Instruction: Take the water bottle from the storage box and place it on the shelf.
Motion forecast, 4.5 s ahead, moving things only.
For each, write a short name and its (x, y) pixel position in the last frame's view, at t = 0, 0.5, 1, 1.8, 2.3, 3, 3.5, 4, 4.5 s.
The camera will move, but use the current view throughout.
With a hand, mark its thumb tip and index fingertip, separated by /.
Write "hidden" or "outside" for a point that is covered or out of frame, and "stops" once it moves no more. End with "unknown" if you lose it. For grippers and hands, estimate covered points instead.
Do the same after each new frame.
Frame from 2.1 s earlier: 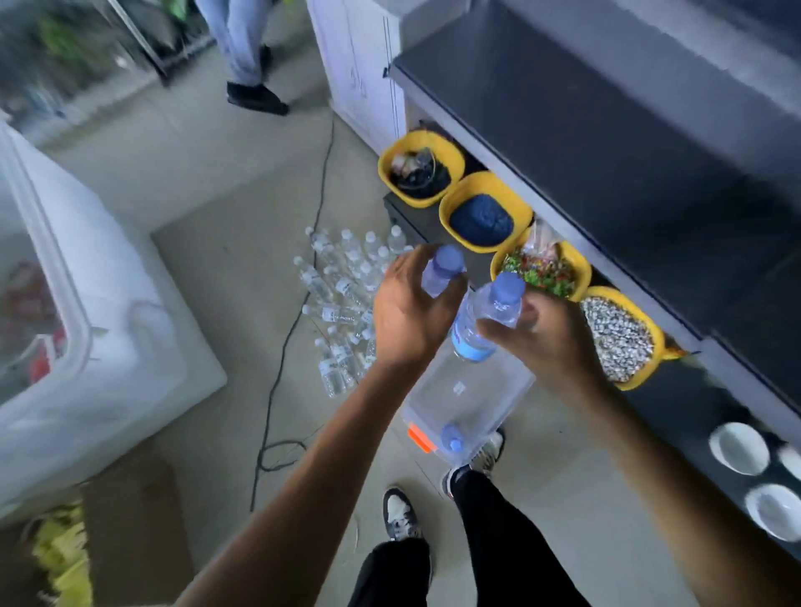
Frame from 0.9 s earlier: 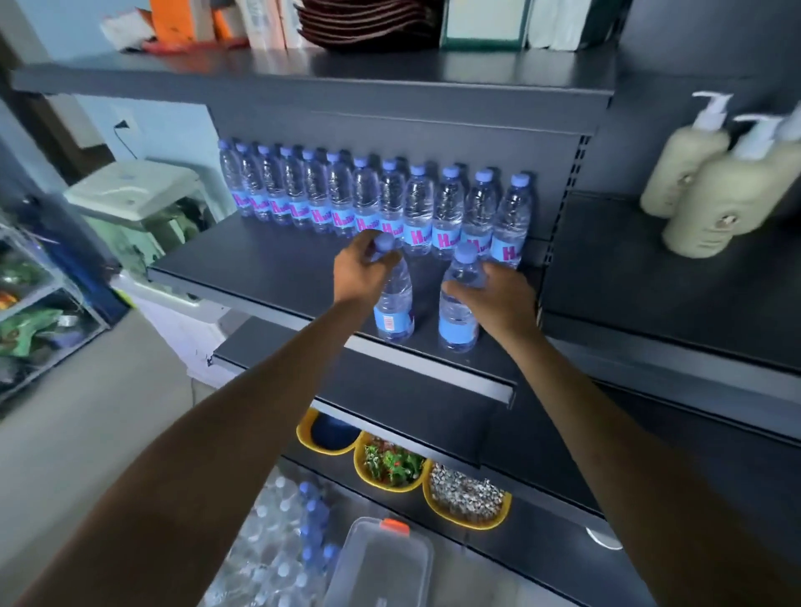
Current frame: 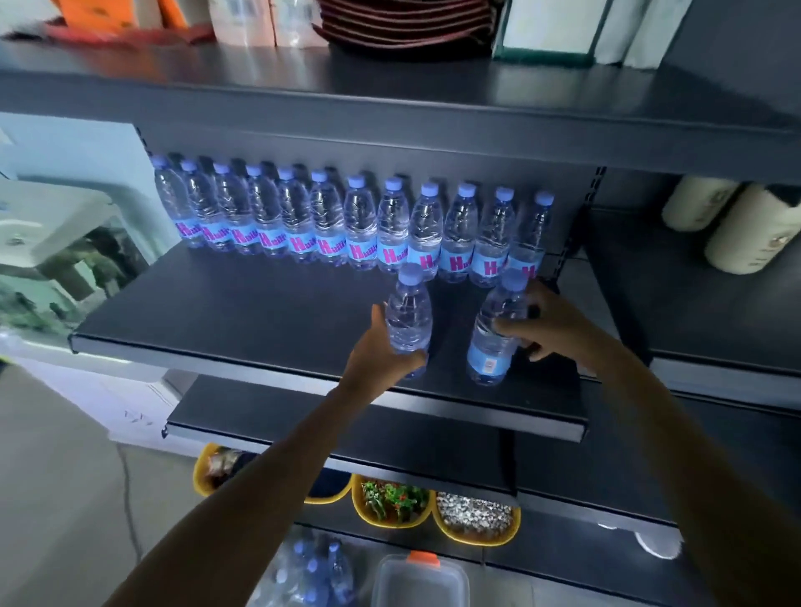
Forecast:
blue-capped water bottle: (409, 320) (367, 309) (365, 308) (166, 240) (152, 218) stops
blue-capped water bottle: (498, 329) (456, 317) (461, 316) (213, 254) (183, 222) (195, 217) stops
left hand: (425, 357)/(399, 321) (383, 359)/(360, 323) (374, 359)/(356, 336) (197, 275)/(173, 274) (180, 256)/(162, 256) (184, 254)/(166, 248) (187, 257)/(151, 243) (222, 316)/(203, 292) (333, 529)/(312, 500)
right hand: (492, 327)/(501, 292) (442, 307)/(481, 285) (442, 370)/(465, 340) (218, 303)/(242, 285) (184, 267)/(213, 253) (193, 261)/(230, 250) (194, 272)/(228, 253) (223, 330)/(242, 306) (371, 515)/(370, 487)

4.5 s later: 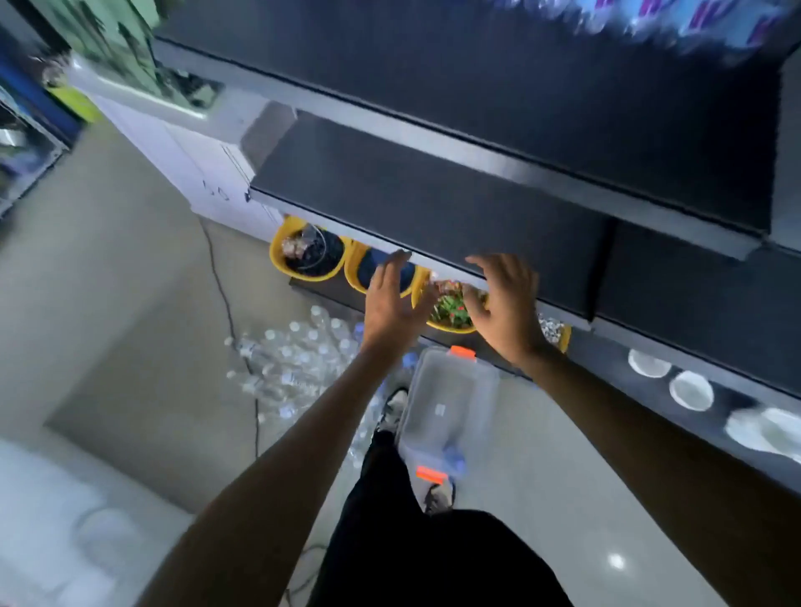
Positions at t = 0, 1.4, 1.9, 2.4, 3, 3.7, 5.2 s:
blue-capped water bottle: (454, 458) (452, 455) (469, 421) (478, 386) hidden outside outside
left hand: (434, 289)/(410, 264) (458, 466)/(457, 448) (469, 425)/(467, 410) (480, 371)/(467, 359) outside outside outside
right hand: (469, 288)/(472, 264) (457, 460)/(458, 453) (464, 421)/(469, 407) (500, 361)/(485, 345) (761, 59)/(618, 20) outside outside

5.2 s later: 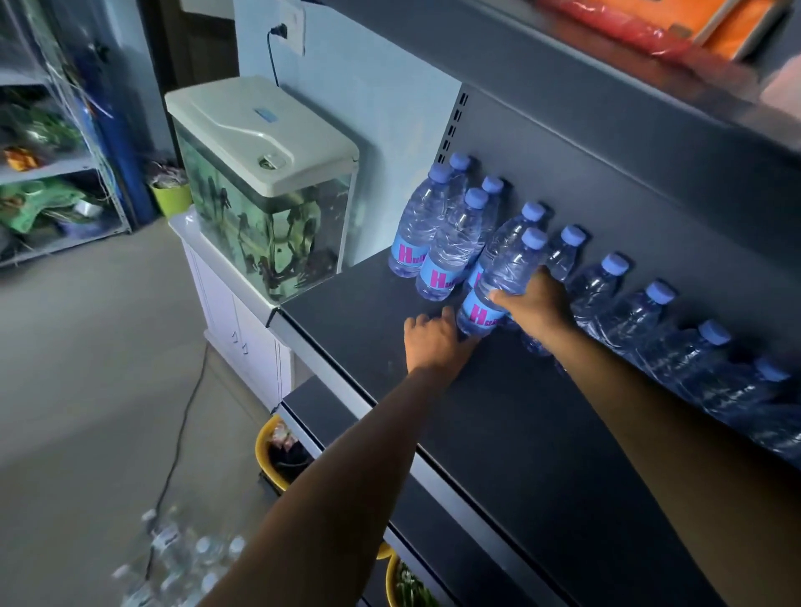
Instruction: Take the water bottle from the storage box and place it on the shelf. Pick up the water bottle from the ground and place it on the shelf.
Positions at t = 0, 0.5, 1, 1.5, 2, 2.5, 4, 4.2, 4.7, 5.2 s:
blue-capped water bottle: (502, 285) (488, 270) (481, 265) stops
left hand: (475, 328)/(448, 316) (461, 321)/(440, 309) (468, 330)/(437, 307) (505, 533)/(492, 510) outside outside outside outside outside outside
right hand: (492, 291)/(520, 280) (480, 282)/(503, 271) (493, 388)/(522, 362) (519, 527)/(516, 500) outside outside outside outside outside outside

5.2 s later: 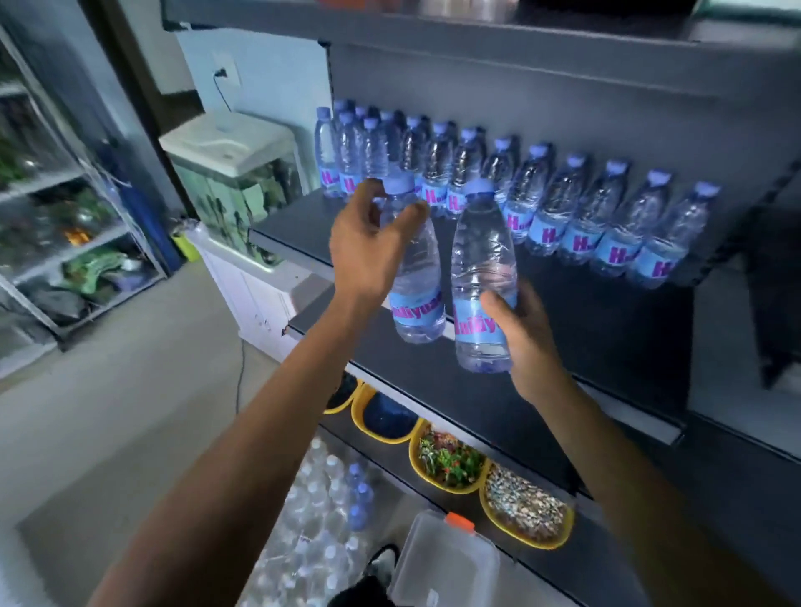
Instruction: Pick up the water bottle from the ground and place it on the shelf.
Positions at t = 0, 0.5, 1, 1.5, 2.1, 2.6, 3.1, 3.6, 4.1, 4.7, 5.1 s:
blue-capped water bottle: (411, 260) (421, 220) (427, 216) (439, 223) (421, 211) (388, 174) (393, 171) stops
blue-capped water bottle: (483, 278) (492, 247) (485, 240) (479, 236) (469, 228) (432, 194) (422, 179) stops
left hand: (416, 204)/(402, 204) (439, 194)/(424, 182) (446, 221)/(424, 207) (442, 271)/(417, 253) (419, 253)/(401, 245) (391, 214)/(375, 210) (397, 211)/(378, 220) (395, 211)/(378, 217) (396, 215)/(378, 220) (389, 269)/(387, 269) (365, 394)/(359, 389)
right hand: (478, 298)/(481, 282) (477, 275)/(496, 242) (486, 273)/(493, 241) (494, 247)/(502, 215) (449, 280)/(475, 262) (420, 239)/(447, 225) (410, 223)/(438, 214) (414, 226)/(431, 226) (411, 240)/(435, 223) (386, 274)/(398, 259) (387, 383)/(394, 354)

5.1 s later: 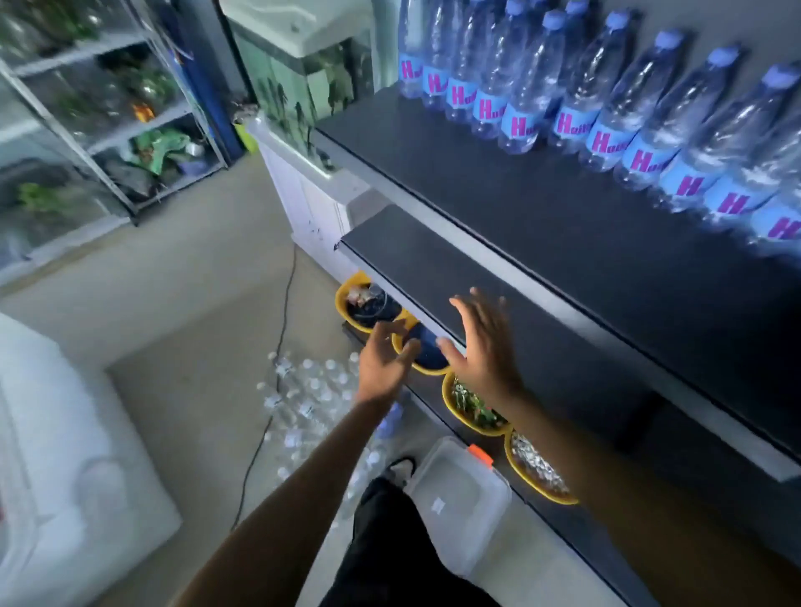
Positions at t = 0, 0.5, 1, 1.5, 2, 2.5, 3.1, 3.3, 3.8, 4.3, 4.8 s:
blue-capped water bottle: (381, 428) (381, 428) (381, 428) (384, 424) (379, 412) (374, 374) (470, 259) (560, 211) (596, 179) (591, 182) (571, 136)
blue-capped water bottle: (392, 411) (392, 411) (392, 411) (390, 409) (396, 408) (400, 370) (538, 262) (627, 229) (650, 204) (641, 213) (609, 167)
left hand: (418, 342)/(412, 334) (378, 504)/(358, 493) (390, 453)/(370, 437) (390, 433)/(372, 413) (384, 418)/(376, 411) (387, 371)/(370, 359) (522, 214)/(480, 183) (633, 160)/(581, 132) (651, 151)/(612, 129) (573, 239)/(554, 212) (558, 189)/(531, 173)
right hand: (444, 334)/(457, 302) (429, 482)/(439, 455) (400, 451)/(410, 433) (382, 411)/(391, 404) (388, 411)/(394, 404) (393, 369)/(401, 362) (521, 214)/(554, 216) (608, 165)/(641, 166) (647, 169)/(669, 152) (580, 257)/(621, 264) (561, 216)/(604, 215)

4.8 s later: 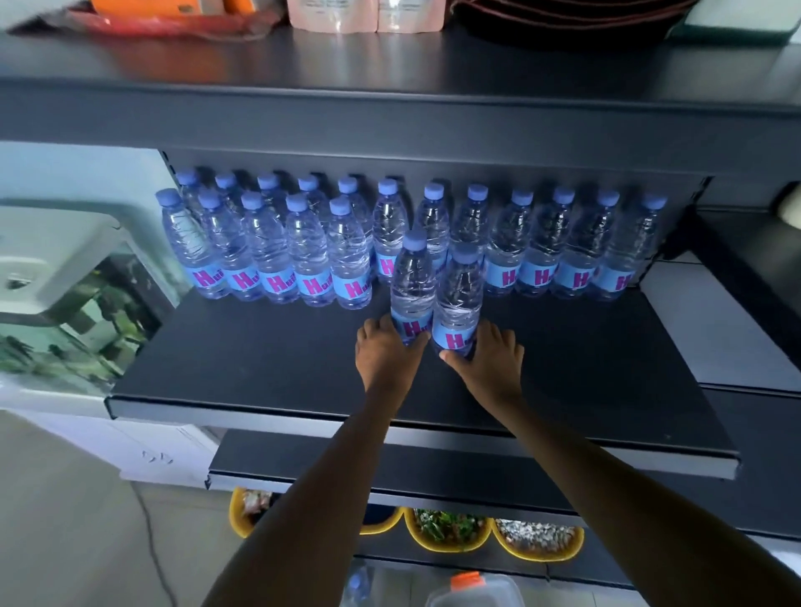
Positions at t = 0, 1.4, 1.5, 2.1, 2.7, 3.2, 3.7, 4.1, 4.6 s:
blue-capped water bottle: (413, 290) (389, 256) (389, 256) (390, 257) (390, 257) hidden hidden hidden hidden
blue-capped water bottle: (458, 302) (431, 259) (430, 259) (431, 259) (431, 259) hidden hidden hidden hidden
left hand: (427, 332)/(393, 325) (395, 303)/(363, 299) (395, 304)/(362, 300) (399, 305)/(369, 306) (396, 440)/(390, 433) outside outside (366, 587)/(345, 582) (366, 586)/(347, 584)
right hand: (445, 353)/(473, 332) (417, 309)/(440, 292) (417, 309)/(439, 292) (424, 310)/(443, 282) (429, 391)/(423, 363) (446, 574)/(435, 556) (393, 606)/(388, 584) (359, 591)/(358, 566) (358, 580)/(357, 571)

